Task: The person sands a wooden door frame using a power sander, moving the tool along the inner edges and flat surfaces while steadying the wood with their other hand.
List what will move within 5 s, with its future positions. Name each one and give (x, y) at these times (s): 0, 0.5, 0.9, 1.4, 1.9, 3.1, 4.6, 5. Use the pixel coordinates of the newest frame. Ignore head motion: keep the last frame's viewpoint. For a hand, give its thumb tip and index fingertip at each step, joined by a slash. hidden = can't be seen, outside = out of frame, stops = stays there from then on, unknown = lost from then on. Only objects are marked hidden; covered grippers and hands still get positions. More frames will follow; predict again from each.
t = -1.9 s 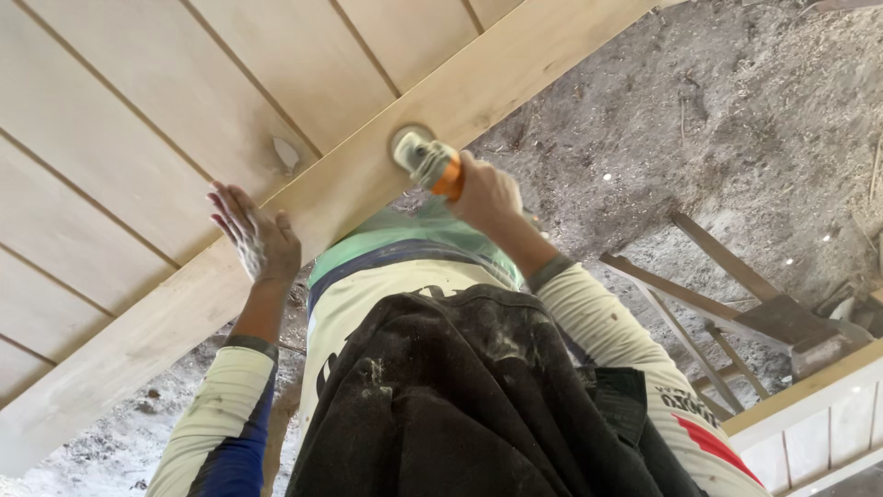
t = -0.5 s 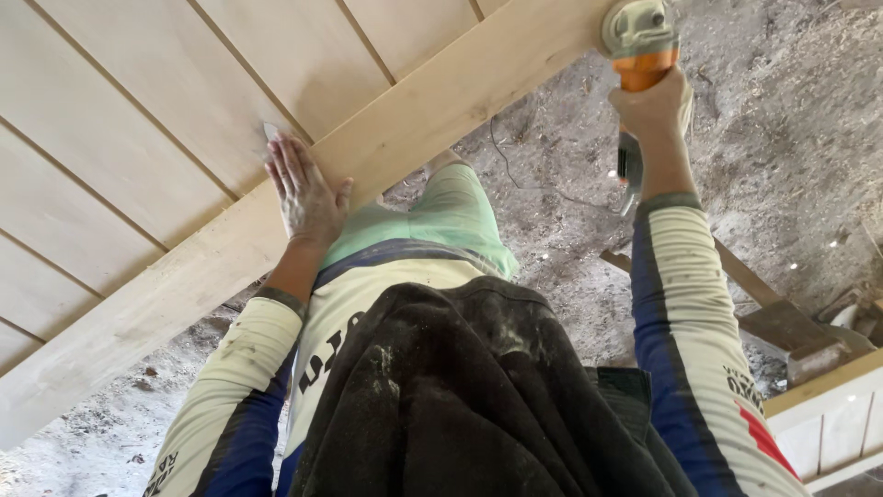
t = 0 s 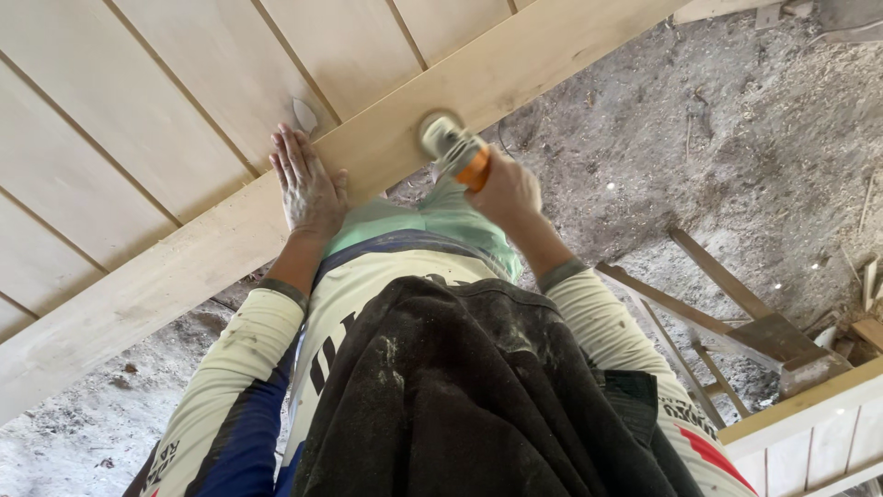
orange and grey power sander: (470, 164) (546, 128) (648, 76) (577, 88) (462, 127) outside (434, 94) (315, 140)
left hand: (345, 172)/(294, 132) (386, 164)/(337, 118) (450, 137)/(403, 88) (430, 143)/(390, 97) (317, 170)/(263, 143) (418, 130)/(379, 75) (238, 168)/(163, 160) (192, 170)/(126, 163)
right hand: (474, 192)/(487, 159) (536, 155)/(553, 124) (626, 106)/(652, 82) (564, 119)/(586, 90) (463, 154)/(475, 119) (591, 25)/(618, 5) (423, 119)/(444, 88) (318, 162)/(321, 130)

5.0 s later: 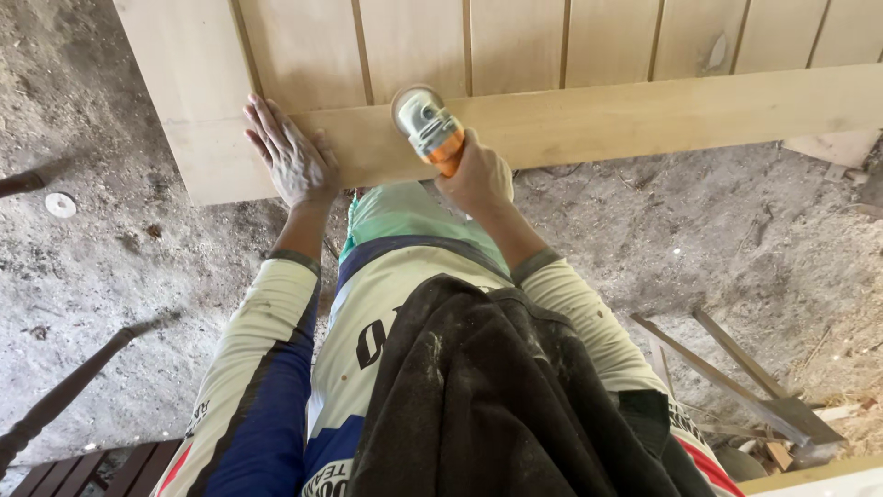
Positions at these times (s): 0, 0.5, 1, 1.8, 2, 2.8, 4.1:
orange and grey power sander: (448, 150) (490, 144) (553, 141) (658, 140) (700, 145) (531, 161) (474, 148)
left hand: (320, 132)/(262, 103) (319, 125)/(265, 99) (305, 118)/(251, 95) (456, 149)/(444, 99) (457, 158)/(448, 109) (298, 134)/(248, 106) (314, 128)/(267, 97)
right hand: (443, 171)/(457, 144) (480, 175)/(502, 142) (541, 161)/(561, 136) (636, 163)/(664, 147) (676, 156)/(699, 147) (517, 175)/(544, 151) (469, 168)/(490, 144)

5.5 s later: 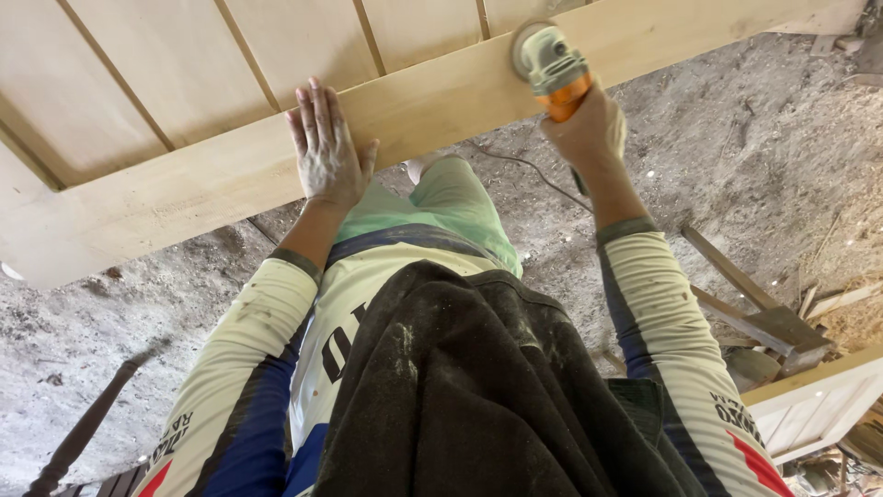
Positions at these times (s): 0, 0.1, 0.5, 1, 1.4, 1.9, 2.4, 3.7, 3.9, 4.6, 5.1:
orange and grey power sander: (566, 94) (584, 93) (616, 92) (429, 131) (402, 134) (394, 163) (385, 184) (552, 137) (575, 129) (544, 148) (384, 185)
left hand: (376, 144)/(324, 91) (375, 143)/(325, 92) (356, 154)/(305, 101) (248, 149)/(193, 115) (214, 134)/(153, 112) (219, 133)/(152, 110) (218, 130)/(154, 109) (281, 129)/(226, 105) (302, 128)/(236, 100) (315, 136)/(248, 96) (244, 135)/(186, 110)
right hand: (550, 122)/(572, 95) (564, 115)/(590, 86) (590, 107)/(620, 93) (417, 153)/(435, 120) (394, 160)/(414, 126) (393, 184)/(403, 145) (386, 206)/(397, 173) (539, 155)/(558, 129) (561, 150)/(582, 121) (523, 165)/(547, 140) (391, 206)/(397, 178)

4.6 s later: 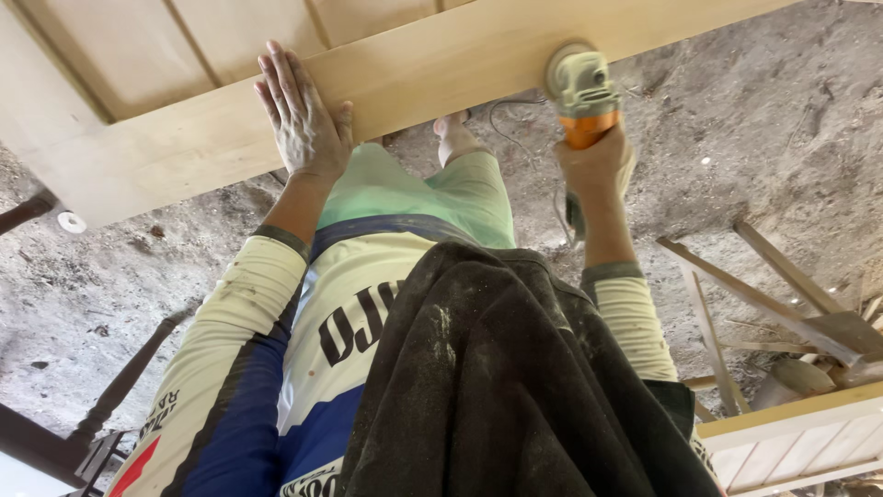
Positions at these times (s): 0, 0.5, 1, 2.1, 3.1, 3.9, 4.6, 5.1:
orange and grey power sander: (589, 127) (418, 156) (510, 129) (585, 100) (509, 106) (645, 75) (419, 140) (451, 148)
left hand: (350, 101)/(285, 52) (277, 95)/(220, 65) (327, 89)/(276, 55) (347, 118)/(278, 68) (311, 93)/(252, 60) (378, 119)/(333, 63) (266, 105)/(201, 75) (253, 105)/(193, 80)
right hand: (565, 144)/(593, 119) (424, 179)/(433, 149) (503, 151)/(520, 117) (562, 124)/(596, 91) (498, 130)/(521, 96) (613, 104)/(641, 78) (419, 164)/(433, 127) (443, 172)/(462, 143)

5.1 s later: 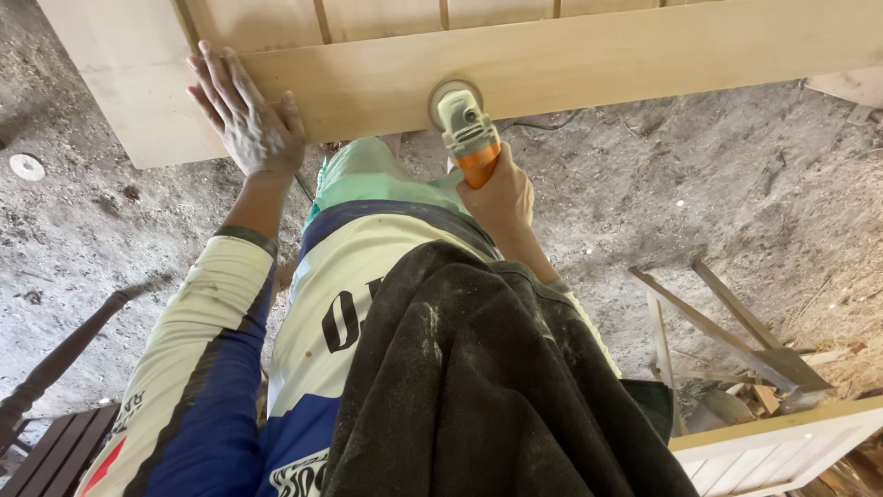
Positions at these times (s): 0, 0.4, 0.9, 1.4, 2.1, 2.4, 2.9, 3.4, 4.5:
orange and grey power sander: (477, 160) (569, 140) (661, 123) (538, 111) (504, 91) (516, 80) (434, 97) (583, 99) (463, 157)
left hand: (282, 87)/(222, 52) (369, 107)/(310, 45) (414, 112)/(367, 45) (390, 117)/(334, 43) (329, 111)/(248, 59) (331, 109)/(250, 58) (336, 107)/(257, 59) (324, 82)/(261, 40) (312, 93)/(263, 47)
right hand: (466, 182)/(488, 156) (547, 153)/(577, 131) (629, 139)/(663, 125) (513, 131)/(548, 110) (489, 116)/(521, 84) (492, 103)/(522, 78) (427, 121)/(445, 84) (561, 116)/(600, 95) (464, 182)/(482, 153)

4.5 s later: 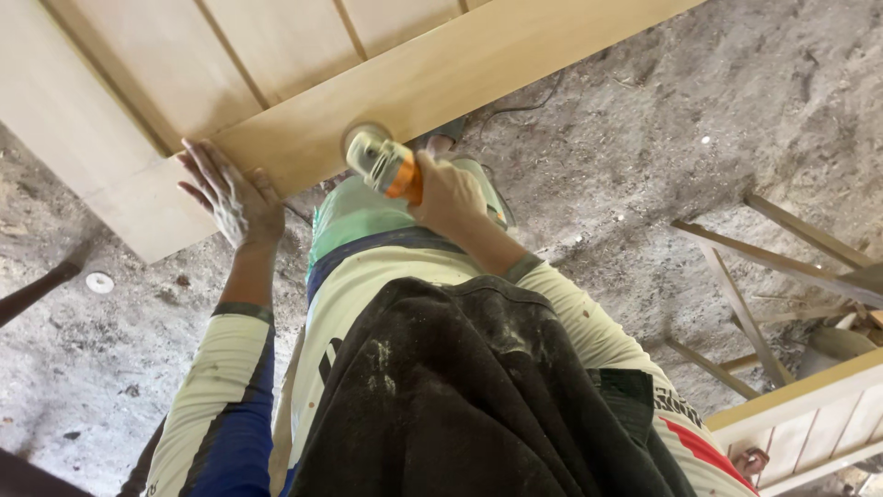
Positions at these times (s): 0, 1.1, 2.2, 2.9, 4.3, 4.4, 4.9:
orange and grey power sander: (403, 178) (547, 115) (485, 125) (636, 73) (435, 140) (469, 140) (340, 160)
left hand: (253, 163)/(199, 139) (378, 142)/(323, 90) (273, 150)/(215, 129) (358, 137)/(312, 99) (198, 210)/(151, 198) (223, 211)/(181, 192) (270, 237)/(281, 231)
right hand: (411, 201)/(420, 169) (530, 141)/(553, 116) (479, 152)/(493, 117) (613, 104)/(640, 78) (428, 162)/(443, 133) (453, 158)/(472, 131) (337, 190)/(349, 160)

